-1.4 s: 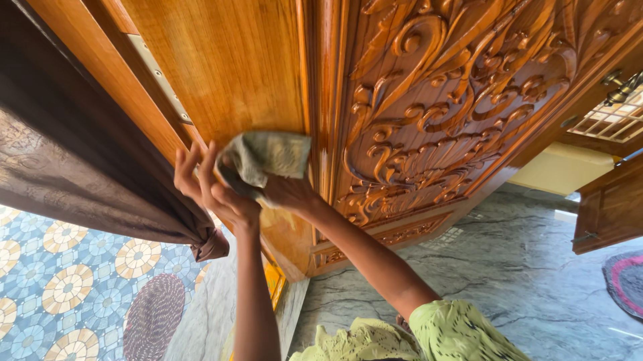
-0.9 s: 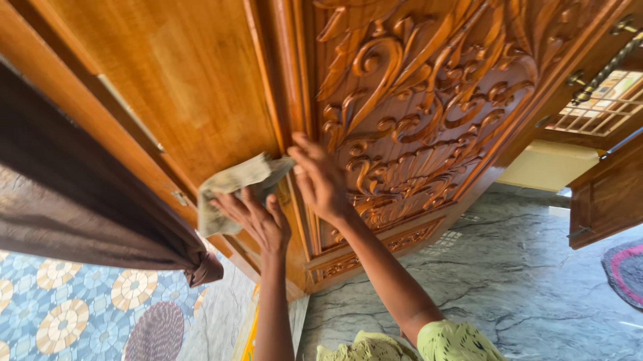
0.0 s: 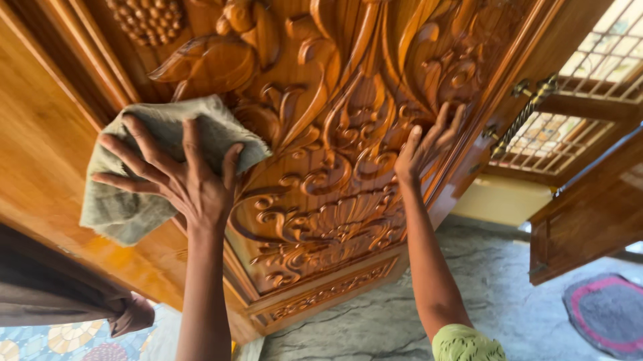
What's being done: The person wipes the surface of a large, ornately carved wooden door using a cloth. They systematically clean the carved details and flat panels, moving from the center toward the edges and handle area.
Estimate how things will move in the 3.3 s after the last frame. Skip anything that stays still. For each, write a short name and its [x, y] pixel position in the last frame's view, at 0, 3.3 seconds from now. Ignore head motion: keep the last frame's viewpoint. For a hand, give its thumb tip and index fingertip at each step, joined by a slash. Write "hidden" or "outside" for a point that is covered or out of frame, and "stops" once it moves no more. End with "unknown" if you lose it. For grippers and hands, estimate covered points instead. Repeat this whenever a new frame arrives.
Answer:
grey-green cloth: [166, 165] outside
left hand: [232, 153]/[186, 127] outside
right hand: [419, 132]/[447, 109] [351, 151]/[364, 124]

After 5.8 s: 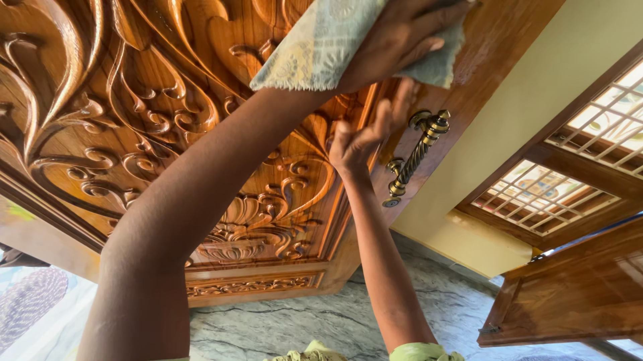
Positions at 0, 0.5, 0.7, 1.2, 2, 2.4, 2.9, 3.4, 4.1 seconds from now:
grey-green cloth: [357, 42] [285, 45] [247, 48] [99, 50] outside [37, 73] [201, 71] [319, 106] [201, 111]
left hand: [426, 49]/[449, 5] [345, 49]/outside [295, 53]/outside [160, 67]/[142, 4] outside [112, 77]/[42, 47] [273, 101]/[230, 44] [354, 127]/[365, 90] [218, 121]/[207, 97]
right hand: [344, 122]/[387, 98] [345, 124]/[354, 84] [339, 120]/[349, 82] [345, 118]/[357, 85] [349, 133]/[369, 103] [336, 138]/[358, 105] [339, 146]/[343, 112] [345, 162]/[375, 132] [352, 155]/[363, 123]

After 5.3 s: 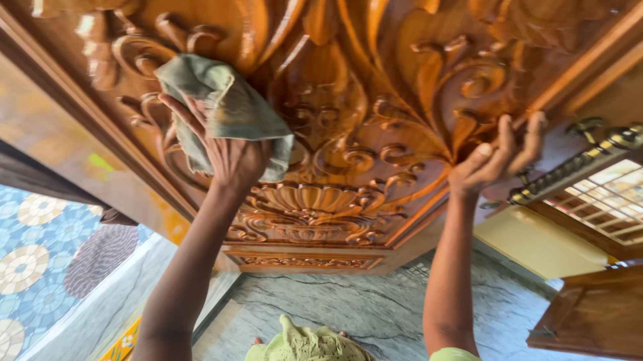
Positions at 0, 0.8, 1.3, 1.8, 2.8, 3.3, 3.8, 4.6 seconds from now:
grey-green cloth: [223, 115] [396, 116] [326, 102] [332, 77] [554, 75] [581, 75] [602, 75] [492, 157]
left hand: [268, 116]/[240, 82] [395, 146]/[402, 129] [246, 91]/[227, 51] [243, 93]/[233, 51] [244, 89]/[195, 55] [252, 105]/[212, 61] [239, 97]/[197, 63] [230, 103]/[193, 82]
right hand: [492, 146]/[508, 116] [399, 170]/[420, 116] [281, 127]/[299, 96] [285, 100]/[307, 63] [495, 76]/[548, 35] unknown

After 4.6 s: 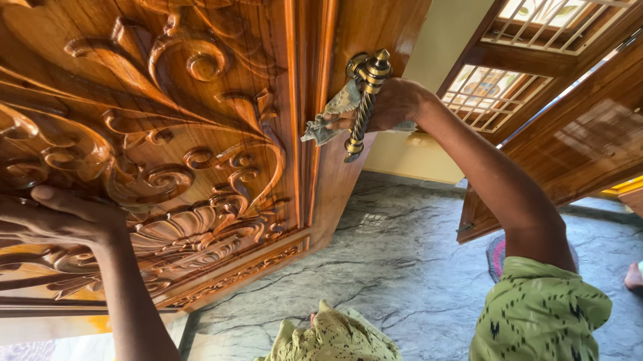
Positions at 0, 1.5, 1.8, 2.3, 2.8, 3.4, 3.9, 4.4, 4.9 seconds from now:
grey-green cloth: [352, 110] [310, 122] [315, 172] [356, 164] [317, 182] [275, 171] [205, 205] [229, 203] [95, 263]
left hand: [36, 192]/outside [163, 201]/[114, 186] [164, 201]/[126, 183] [158, 199]/[120, 183] [163, 203]/[130, 187] [174, 203]/[147, 181] [229, 241]/[221, 225] [248, 198]/[227, 185] [105, 249]/[79, 245]
right hand: [364, 125]/[340, 121] [282, 146]/[307, 103] [292, 186]/[314, 158] [358, 156]/[382, 147] [300, 203]/[322, 173] [245, 205]/[261, 157] [234, 218]/[222, 178] [256, 182]/[262, 147] [261, 185]/[261, 155]

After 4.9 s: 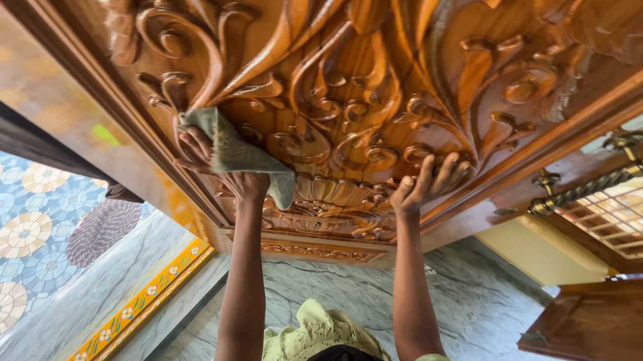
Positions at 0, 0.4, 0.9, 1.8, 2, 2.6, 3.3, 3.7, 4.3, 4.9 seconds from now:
grey-green cloth: [239, 155] [258, 161] [334, 145] [114, 109] [78, 106] [105, 78] [11, 63] [133, 149] [195, 95] [175, 139]
left hand: [251, 149]/[238, 135] [284, 150]/[254, 135] [376, 149]/[357, 115] [113, 89]/[82, 70] [94, 98]/[30, 91] [139, 79]/[125, 47] [84, 72]/[35, 36] [167, 146]/[138, 123] [270, 130]/[247, 76] [219, 139]/[200, 115]
right hand: [410, 179]/[432, 155] [414, 176]/[435, 153] [415, 174]/[435, 149] [408, 163]/[436, 145] [375, 156]/[412, 142] [373, 156]/[411, 144] [373, 155]/[415, 143] [373, 156]/[413, 144] [380, 162]/[419, 150] [381, 162]/[423, 151]

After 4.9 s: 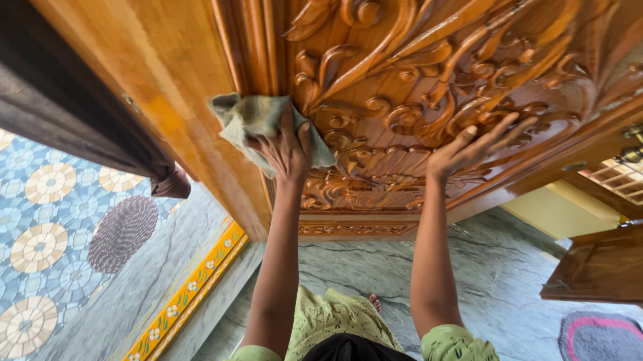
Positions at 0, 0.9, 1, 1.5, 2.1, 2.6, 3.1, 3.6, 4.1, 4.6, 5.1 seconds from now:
grey-green cloth: [269, 130] [254, 170] [271, 162] [304, 142] [316, 89] [429, 124] [323, 94] [382, 68] [490, 119] [389, 53] [305, 38]
left hand: [310, 127]/[292, 105] [274, 160]/[234, 154] [307, 154]/[263, 140] [345, 160]/[330, 127] [221, 104]/[182, 76] [246, 101]/[198, 71] stops
right hand: [476, 133]/[518, 118] [474, 134]/[514, 119] [477, 134]/[516, 120] [349, 184]/[359, 172] [307, 109]/[328, 78] [392, 126]/[413, 103] [288, 108]/[303, 73] [353, 72]/[378, 43] [463, 107]/[468, 105] [343, 57]/[395, 16] [298, 68]/[304, 20]

